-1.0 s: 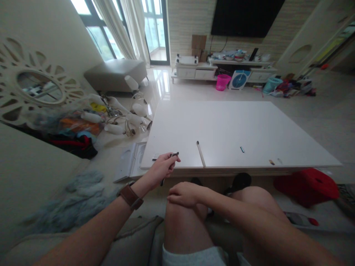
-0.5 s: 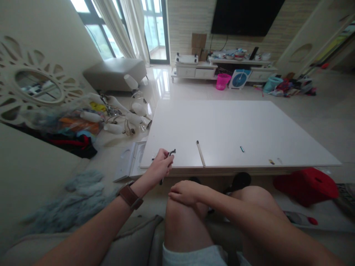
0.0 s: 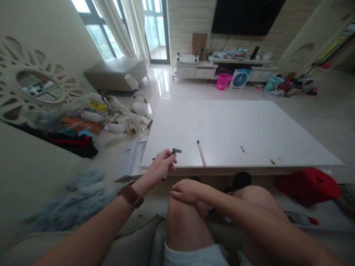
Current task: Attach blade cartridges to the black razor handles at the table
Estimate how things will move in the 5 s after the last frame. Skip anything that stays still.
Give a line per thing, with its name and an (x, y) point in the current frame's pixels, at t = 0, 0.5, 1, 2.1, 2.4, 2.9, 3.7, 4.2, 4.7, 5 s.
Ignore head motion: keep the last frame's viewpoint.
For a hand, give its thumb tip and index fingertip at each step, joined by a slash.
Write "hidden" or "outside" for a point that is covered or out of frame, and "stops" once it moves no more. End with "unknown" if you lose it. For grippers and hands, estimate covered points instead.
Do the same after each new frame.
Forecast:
green razor blade cartridge: (177, 151) (178, 149) (181, 156) (181, 156) (182, 156) (182, 156) (182, 157) (185, 152) (182, 160) (183, 165)
left hand: (178, 155)/(174, 158) (179, 155)/(177, 158) (183, 160)/(180, 164) (183, 161)/(181, 165) (182, 161)/(181, 165) (182, 161)/(180, 165) (182, 162)/(180, 170) (180, 160)/(179, 165) (182, 157)/(179, 159) (182, 164)/(182, 165)
right hand: (170, 195)/(175, 197) (177, 171)/(179, 175) (181, 160)/(180, 158) (182, 161)/(181, 160) (182, 161)/(181, 160) (182, 161)/(181, 160) (182, 162)/(181, 160) (185, 156)/(184, 155) (180, 163)/(179, 162) (179, 163)/(178, 153)

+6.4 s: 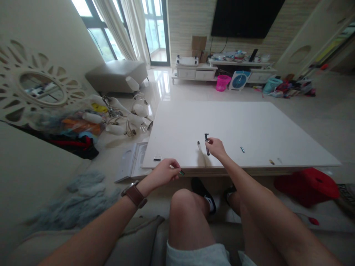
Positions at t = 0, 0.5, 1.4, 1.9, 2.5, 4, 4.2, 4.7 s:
green razor blade cartridge: (183, 172) (183, 163) (178, 163) (177, 162) (178, 159) (176, 155) stops
cream toothbrush: (202, 154) (202, 154) (193, 151) (190, 152) (188, 155) stops
left hand: (182, 170)/(181, 171) (181, 160)/(181, 159) (179, 164)/(181, 159) (180, 165)/(181, 157) (183, 163)/(181, 161) (177, 157)/(180, 158) (176, 156)/(178, 155) (175, 156)/(177, 154)
right hand: (207, 143)/(205, 141) (209, 151)/(208, 150) (197, 155)/(193, 154) (190, 153)/(192, 159) (188, 155)/(194, 161) (187, 156)/(194, 162) (186, 156)/(193, 163) (185, 156)/(191, 164)

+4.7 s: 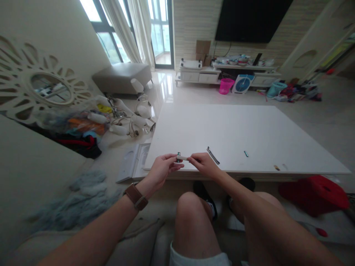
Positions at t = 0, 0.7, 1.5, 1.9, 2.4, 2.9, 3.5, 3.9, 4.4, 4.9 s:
cream toothbrush: (188, 159) (188, 159) (187, 159) (192, 153) (189, 157) (188, 158) (188, 161) (188, 159) (190, 154) (189, 161)

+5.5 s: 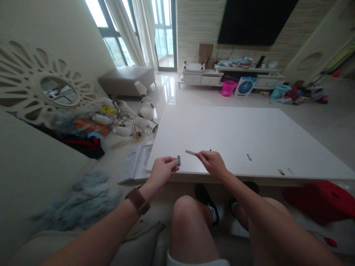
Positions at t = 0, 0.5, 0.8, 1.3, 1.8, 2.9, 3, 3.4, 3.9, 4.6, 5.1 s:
cream toothbrush: (196, 154) (187, 164) (197, 156) (182, 177) (189, 162) stops
right hand: (196, 155)/(198, 163) (187, 162)/(188, 169) (196, 155)/(197, 162) (181, 182)/(184, 183) (190, 164)/(190, 170) (188, 162)/(192, 171) (188, 161)/(193, 170) (187, 163)/(193, 172) (187, 164)/(195, 173) (190, 162)/(196, 171) (189, 162)/(197, 171)

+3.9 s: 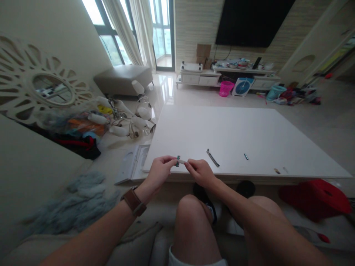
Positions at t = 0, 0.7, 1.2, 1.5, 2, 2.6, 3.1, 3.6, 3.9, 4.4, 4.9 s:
cream toothbrush: (186, 163) (188, 161) (188, 161) (187, 163) (187, 161) (190, 160) (187, 161) (192, 155) (191, 159) (191, 159) (187, 162)
right hand: (185, 164)/(192, 172) (187, 162)/(194, 171) (187, 161)/(194, 170) (185, 164)/(192, 172) (186, 162)/(193, 170) (188, 159)/(193, 168) (186, 161)/(186, 165) (190, 157)/(189, 161) (189, 160)/(188, 164) (190, 160)/(189, 164) (186, 163)/(186, 167)

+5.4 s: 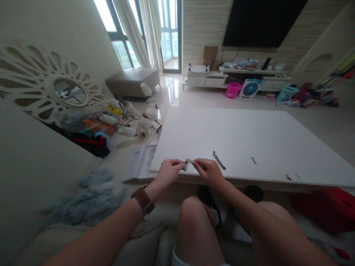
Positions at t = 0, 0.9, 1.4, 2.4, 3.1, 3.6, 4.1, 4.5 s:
cream toothbrush: (194, 163) (193, 165) (198, 160) (191, 171) (192, 167) (189, 177) (200, 158) (194, 163)
right hand: (193, 164)/(191, 167) (194, 167)/(193, 170) (197, 162)/(198, 166) (192, 173)/(192, 176) (192, 168)/(195, 175) (190, 177)/(196, 184) (198, 158)/(198, 165) (193, 164)/(199, 172)

